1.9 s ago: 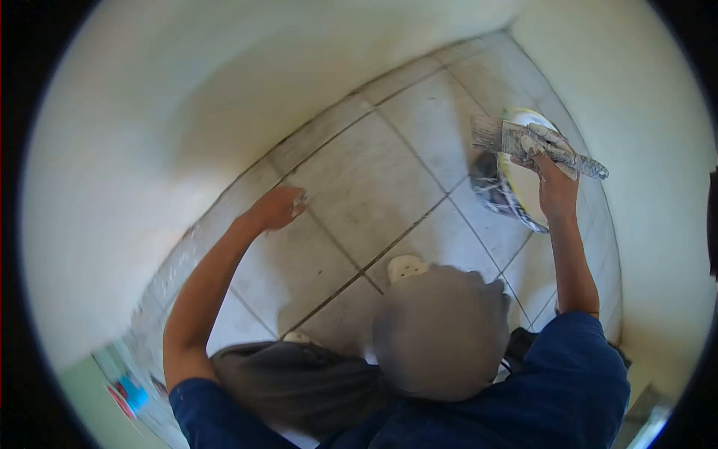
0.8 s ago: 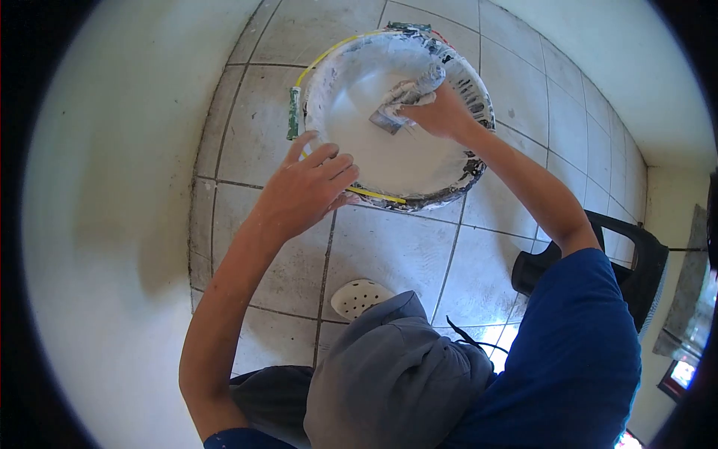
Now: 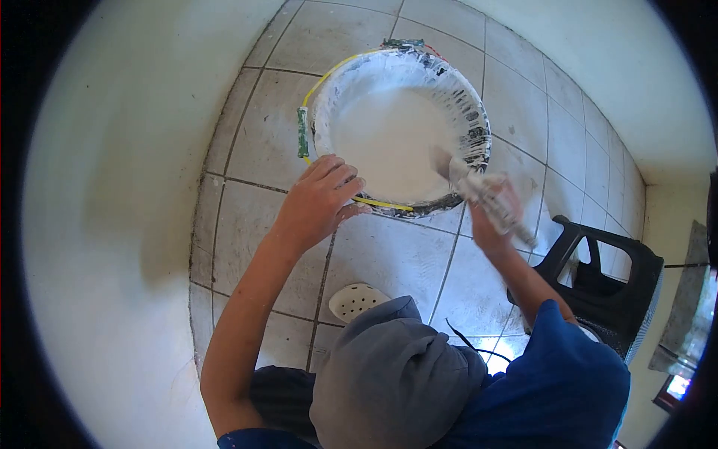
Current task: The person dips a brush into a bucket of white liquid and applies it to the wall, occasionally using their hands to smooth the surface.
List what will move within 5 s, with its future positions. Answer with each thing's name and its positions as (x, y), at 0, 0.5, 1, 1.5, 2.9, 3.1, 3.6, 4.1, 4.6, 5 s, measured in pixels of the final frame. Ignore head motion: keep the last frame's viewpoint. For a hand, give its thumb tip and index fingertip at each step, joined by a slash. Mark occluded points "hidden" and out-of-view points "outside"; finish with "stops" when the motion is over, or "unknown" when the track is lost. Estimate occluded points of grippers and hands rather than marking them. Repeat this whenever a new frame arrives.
paintbrush wrapped with a rag: (480, 191) (476, 176) (268, 262) (196, 339) (199, 331) (186, 336) (195, 343) (196, 339) (183, 361) (184, 363)
left hand: (360, 214)/(359, 187) (362, 214)/(355, 189) (228, 351)/(223, 340) (224, 368)/(220, 362) (234, 359)/(229, 355) (230, 361)/(226, 356) (237, 366)/(235, 360) (244, 370)/(240, 362) (242, 378)/(240, 372) (241, 379)/(237, 374)
right hand: (472, 188)/(473, 178) (488, 191)/(486, 173) (281, 258)/(265, 242) (192, 337)/(191, 334) (194, 334)/(194, 320) (185, 341)/(184, 326) (189, 346)/(188, 334) (193, 343)/(190, 331) (184, 366)/(181, 355) (184, 368)/(180, 356)

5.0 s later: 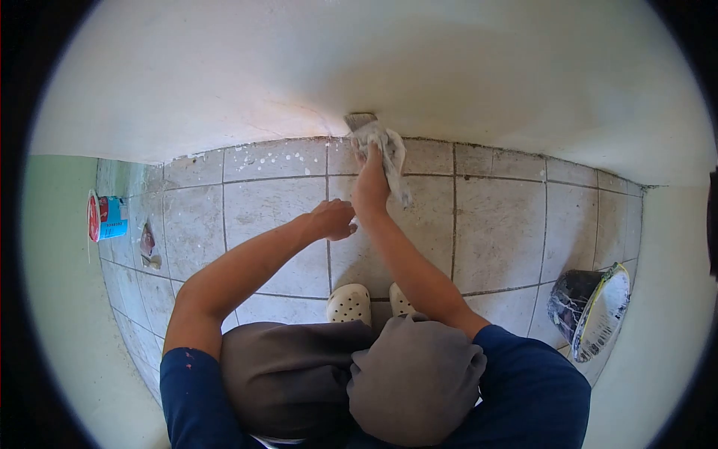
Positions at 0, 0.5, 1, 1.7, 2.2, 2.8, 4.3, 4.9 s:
paintbrush wrapped with a rag: (378, 146) (372, 161) (341, 145) (331, 134) (318, 128) (394, 176) (414, 151) (433, 148)
left hand: (353, 228)/(351, 218) (355, 229)/(353, 217) (351, 238)/(349, 226) (361, 235)/(359, 222) (360, 239)/(357, 225) (370, 237)/(368, 222) (395, 235)/(389, 222) (391, 233)/(387, 218)
right hand: (373, 146)/(387, 140) (369, 166)/(364, 146) (345, 159)/(328, 151) (338, 149)/(325, 144) (328, 148)/(311, 143) (401, 188)/(385, 179) (424, 164)/(410, 159) (434, 166)/(423, 160)

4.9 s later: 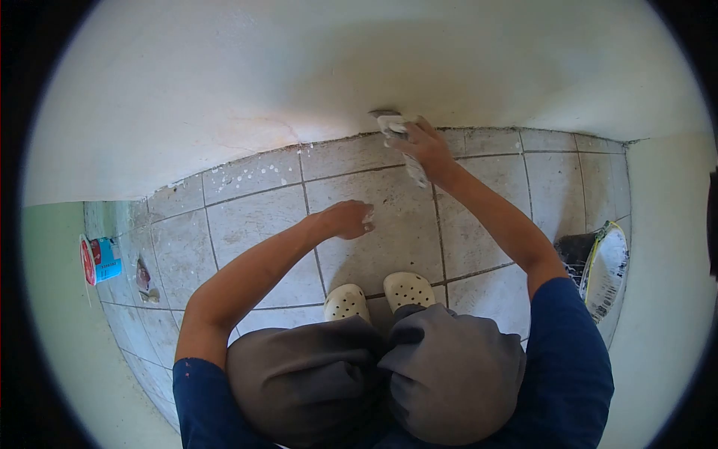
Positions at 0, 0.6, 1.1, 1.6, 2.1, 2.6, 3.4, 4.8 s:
paintbrush wrapped with a rag: (399, 137) (405, 154) (449, 95) (666, 65) (570, 22) (464, 153) outside (278, 186)
left hand: (372, 228)/(367, 214) (376, 232)/(378, 213) (375, 232)/(376, 211) (381, 228)/(381, 208) (390, 218)/(387, 197) (391, 215)/(389, 195) (379, 220)/(374, 195) (265, 235)/(264, 227)
right hand: (404, 154)/(391, 151) (416, 156)/(403, 155) (455, 132)/(441, 124) (619, 38)/(628, 31) (570, 59)/(567, 43) (474, 145)/(455, 137) outside (286, 187)/(278, 190)

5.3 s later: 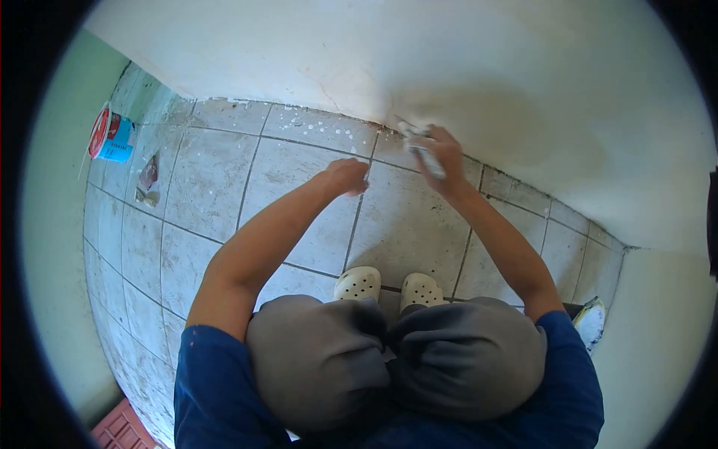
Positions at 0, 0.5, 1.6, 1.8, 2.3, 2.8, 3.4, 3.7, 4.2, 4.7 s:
paintbrush wrapped with a rag: (417, 144) (605, 285) (578, 346) (578, 351) (573, 334) (578, 336) (578, 269) (486, 173) (415, 164) (400, 136)
black paint bucket with yellow handle: (588, 322) (588, 322) (584, 339) (582, 334) (576, 329) (570, 323) stops
left hand: (367, 185)/(361, 176) (509, 246)/(510, 240) (569, 328)/(572, 331) (564, 329)/(568, 332) (555, 333)/(562, 334) (568, 293)/(576, 291) (429, 231)/(426, 222) (353, 220)/(354, 213) (367, 181)/(364, 174) (326, 178)/(323, 177)
right hand: (422, 153)/(414, 145) (604, 289)/(608, 281) (578, 342)/(581, 342) (577, 348)/(581, 346) (570, 333)/(574, 330) (583, 339)/(582, 334) (587, 288)/(587, 269) (506, 182)/(502, 169) (415, 160)/(420, 155) (397, 133)/(406, 132)

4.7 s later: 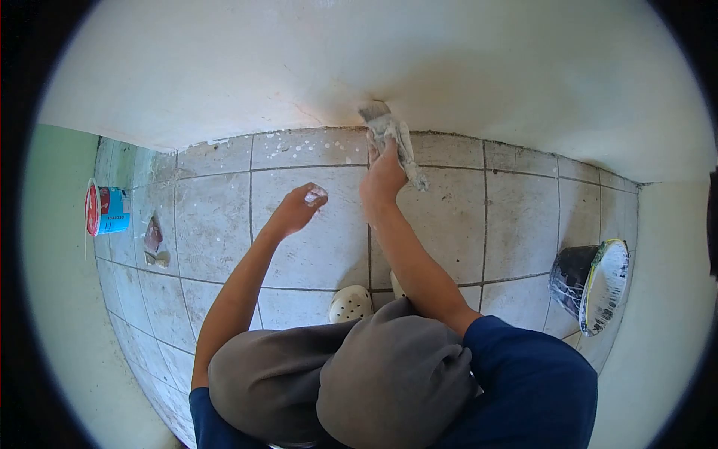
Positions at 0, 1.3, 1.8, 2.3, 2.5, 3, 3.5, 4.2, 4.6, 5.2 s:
paintbrush wrapped with a rag: (390, 137) (353, 137) (332, 125) (300, 119) (292, 146) (267, 116) (289, 99) (561, 109) (609, 184) (622, 322)
left hand: (326, 200)/(322, 198) (340, 177)/(335, 176) (334, 177)/(330, 176) (324, 180)/(321, 179) (321, 185)/(317, 184) (321, 187)/(319, 187) (324, 189)/(321, 186) (439, 163)/(428, 154) (486, 173)/(469, 162) (613, 254)/(603, 237)
right hand: (386, 136)/(395, 131) (364, 151)/(348, 144) (346, 141)/(328, 132) (313, 135)/(297, 129) (297, 152)/(284, 148) (275, 139)/(262, 132) (296, 117)/(273, 110) (546, 122)/(543, 102) (601, 195)/(606, 177) (620, 319)/(622, 314)

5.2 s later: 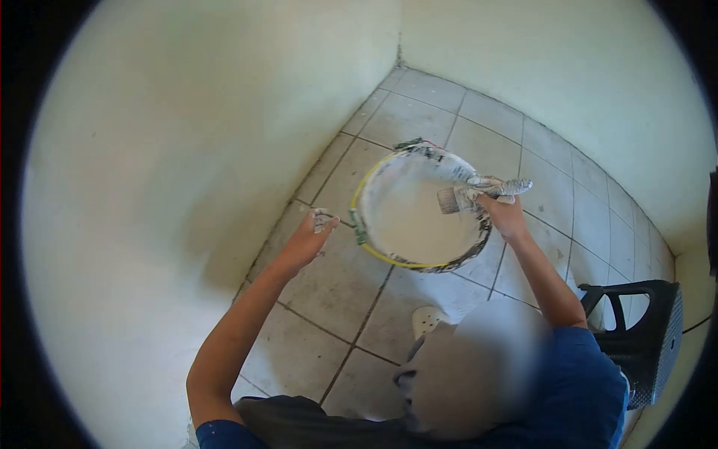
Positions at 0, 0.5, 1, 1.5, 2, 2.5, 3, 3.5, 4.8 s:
paintbrush wrapped with a rag: (482, 192) (489, 189) (476, 209) (471, 205) (471, 196) (472, 194) (480, 197) (430, 231) (421, 209)
black paint bucket with yellow handle: (422, 208) (416, 212) (403, 208) (408, 203) (414, 203) (419, 199) (428, 199) (423, 199) (420, 210)
left hand: (335, 222)/(324, 221) (374, 190)/(370, 203) (356, 175)/(355, 183) (354, 170)/(357, 179) (356, 176)/(361, 185) (358, 184)/(363, 190) (362, 174)/(360, 176) (360, 177)/(362, 175) (365, 199)/(362, 194)
right hand: (473, 198)/(471, 188) (484, 194)/(484, 186) (468, 207)/(472, 199) (461, 204)/(464, 199) (467, 194)/(468, 189) (468, 192)/(470, 186) (479, 203)/(483, 196) (424, 232)/(430, 222) (415, 210)/(422, 204)

